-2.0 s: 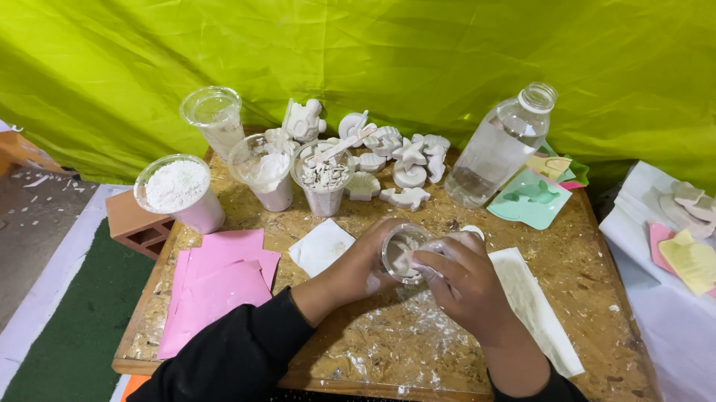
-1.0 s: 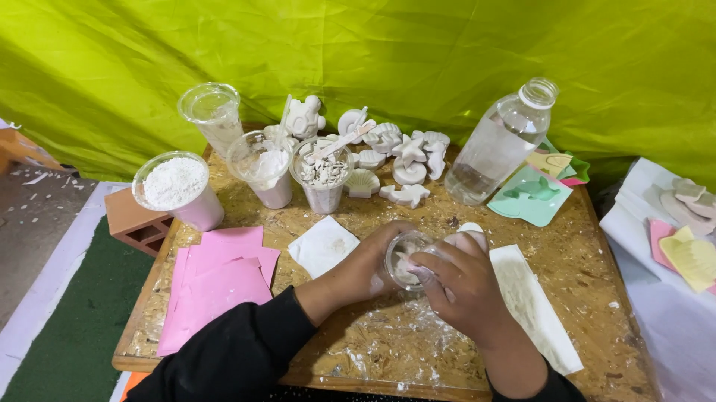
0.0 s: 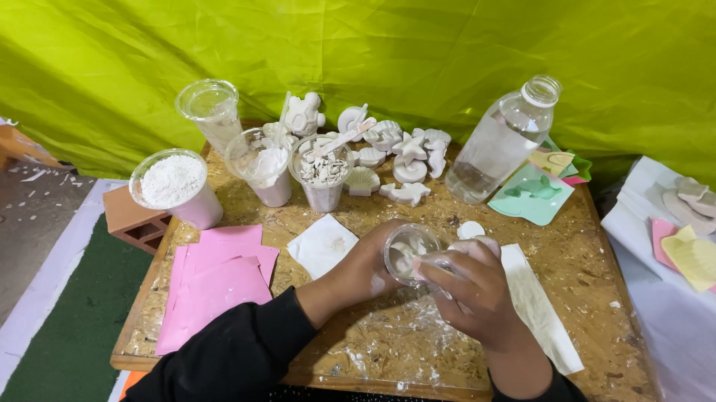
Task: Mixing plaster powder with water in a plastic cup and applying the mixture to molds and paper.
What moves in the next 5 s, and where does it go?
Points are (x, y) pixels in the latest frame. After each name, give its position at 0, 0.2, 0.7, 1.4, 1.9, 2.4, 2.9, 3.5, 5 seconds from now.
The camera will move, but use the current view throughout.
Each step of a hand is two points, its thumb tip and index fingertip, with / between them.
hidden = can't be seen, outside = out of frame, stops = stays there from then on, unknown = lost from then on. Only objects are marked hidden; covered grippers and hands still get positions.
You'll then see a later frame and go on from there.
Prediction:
clear plastic spoon: (416, 262) (416, 263) (427, 258) (415, 261) (423, 267) (425, 280) (430, 269) (428, 275) (416, 283)
left hand: (415, 274)/(422, 233) (414, 272)/(421, 235) (421, 294)/(422, 237) (419, 276)/(423, 245) (419, 273)/(422, 244) (419, 281)/(423, 241) (419, 276)/(424, 244) (419, 290)/(425, 245) (415, 285)/(424, 246)
right hand: (437, 275)/(419, 268) (432, 269)/(420, 264) (438, 258)/(431, 254) (435, 272)/(420, 264) (435, 266)/(430, 260) (432, 279)/(419, 276) (423, 270)/(422, 265) (442, 278)/(432, 273) (416, 292)/(408, 285)

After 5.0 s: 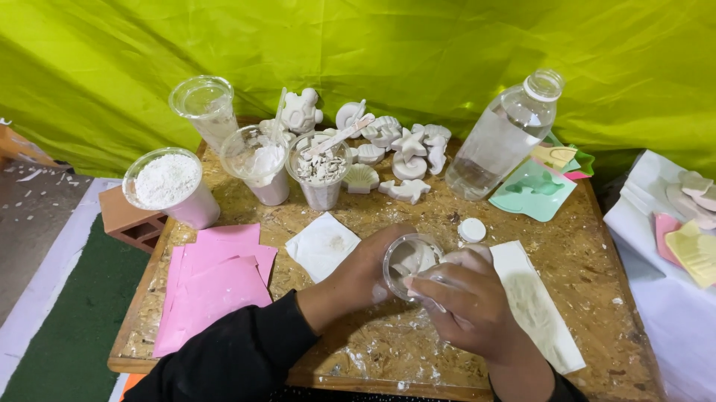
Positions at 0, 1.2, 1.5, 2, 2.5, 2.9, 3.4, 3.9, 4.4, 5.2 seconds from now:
clear plastic spoon: (417, 281) (421, 285) (424, 284) (426, 282) (419, 286) (425, 276) (430, 284) (434, 297) (429, 283) (457, 253)
left hand: (416, 284)/(425, 244) (408, 270)/(418, 238) (408, 271)/(415, 234) (418, 280)/(418, 231) (411, 263)/(414, 238) (416, 270)/(411, 233) (405, 276)/(416, 235) (416, 284)/(424, 244) (413, 279)/(421, 246) (419, 284)/(425, 239)
right hand: (417, 291)/(409, 284) (435, 288)/(416, 283) (427, 288)/(415, 285) (430, 284)/(422, 282) (433, 294)/(414, 287) (442, 281)/(434, 275) (432, 286)/(429, 285) (430, 294)/(422, 294) (435, 285)/(427, 276) (532, 247)/(538, 213)

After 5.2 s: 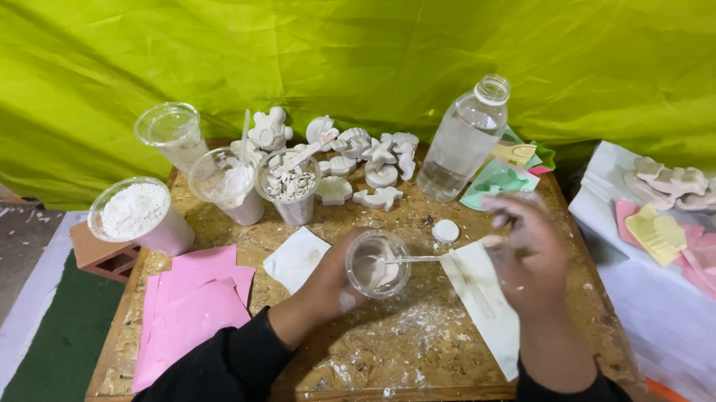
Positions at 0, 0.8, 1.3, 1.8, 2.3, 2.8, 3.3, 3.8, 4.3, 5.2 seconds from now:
small clear plastic cup of wet plaster: (377, 264) (366, 254) (343, 241) (366, 259) (371, 264) (377, 267) (383, 270) (381, 282) stops
clear plastic spoon: (409, 259) (409, 259) (409, 259) (409, 259) (388, 277) (388, 276) (390, 275) (389, 289) stops
mint green dolphin mold: (499, 182) (506, 181) (481, 231) (397, 284) (380, 271) stops
left hand: (384, 285)/(387, 239) (373, 280)/(367, 233) (360, 260)/(348, 217) (376, 274)/(370, 231) (375, 271)/(373, 235) (381, 278)/(380, 238) (375, 278)/(384, 241) (391, 294)/(389, 250) (394, 300)/(392, 251) (396, 302)/(394, 253)
right hand: (483, 235)/(487, 203) (533, 186)/(540, 186) (511, 200)/(506, 189) (407, 238)/(383, 223) (404, 289)/(389, 283) (414, 298)/(398, 285) (409, 289)/(401, 275) (399, 311)/(392, 296) (414, 305)/(401, 288) (400, 315)/(391, 312)

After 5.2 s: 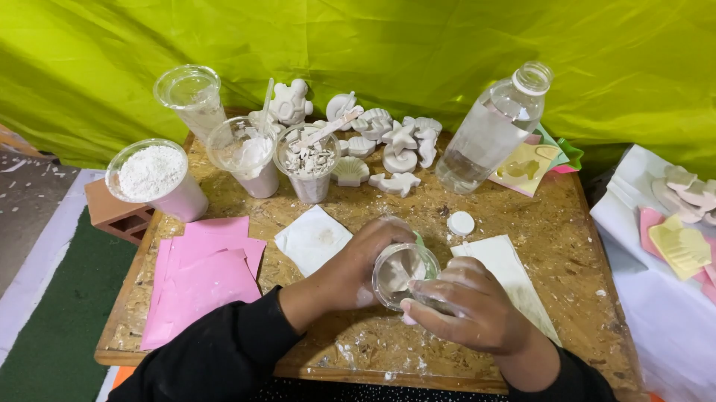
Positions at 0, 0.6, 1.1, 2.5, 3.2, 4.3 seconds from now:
small clear plastic cup of wet plaster: (404, 276) (408, 269) (399, 258) (407, 250) (403, 227) (404, 221)
clear plastic spoon: (412, 285) (418, 279) (406, 283) (452, 243) (455, 244) (436, 271)
mint green dolphin mold: (421, 251) (421, 251) (421, 251) (421, 251) (418, 269) (400, 271)
left hand: (412, 295)/(416, 246) (406, 287)/(413, 240) (395, 270)/(400, 229) (390, 263)/(409, 219) (377, 243)/(371, 204) (372, 247)/(381, 217)
right hand: (415, 308)/(407, 304) (423, 295)/(415, 287) (420, 311)/(409, 298) (429, 246)/(427, 226) (427, 234)/(425, 219) (421, 248)/(421, 242)

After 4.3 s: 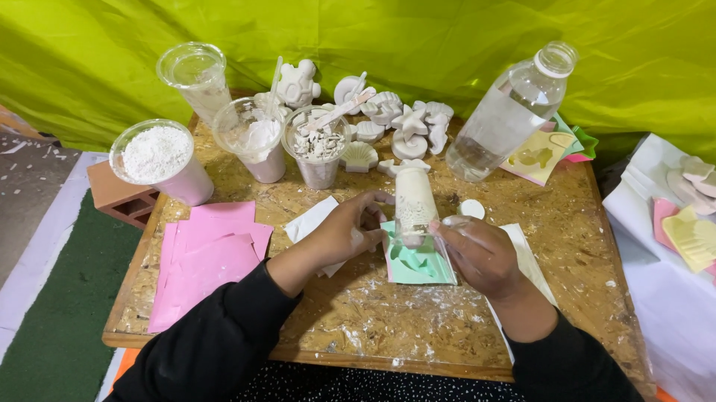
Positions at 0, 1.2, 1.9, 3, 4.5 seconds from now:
clear plastic spoon: (447, 259) (451, 266) (455, 275) (451, 283) (447, 282)
left hand: (380, 233)/(389, 203) (378, 230)/(391, 203) (377, 230)/(390, 206) (379, 229)/(391, 208) (375, 219)/(387, 204)
right hand: (432, 235)/(432, 229) (443, 244)/(442, 236) (448, 250)/(446, 242) (448, 258)/(441, 248) (446, 251)/(437, 245)

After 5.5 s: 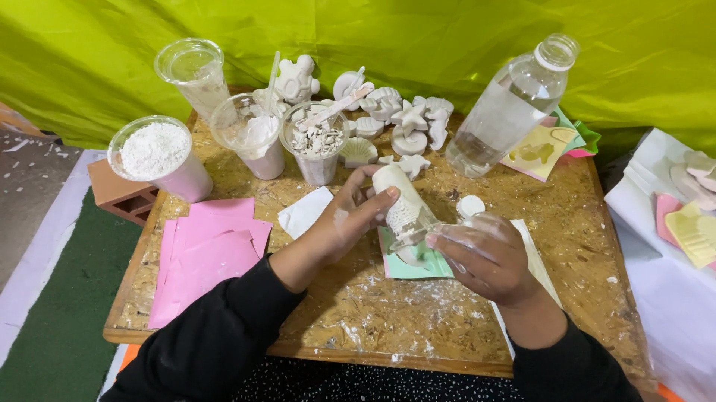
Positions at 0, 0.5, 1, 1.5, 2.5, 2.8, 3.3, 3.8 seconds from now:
clear plastic spoon: (445, 252) (438, 243) (438, 257) (435, 259) (434, 260) (429, 254) (427, 250) (442, 262)
right hand: (437, 247)/(430, 245) (457, 266)/(446, 268) (455, 277)/(446, 283) (452, 293)/(450, 282) (445, 289)/(447, 285) (449, 306)/(452, 292) (443, 268)/(428, 273) (465, 299)/(458, 287)

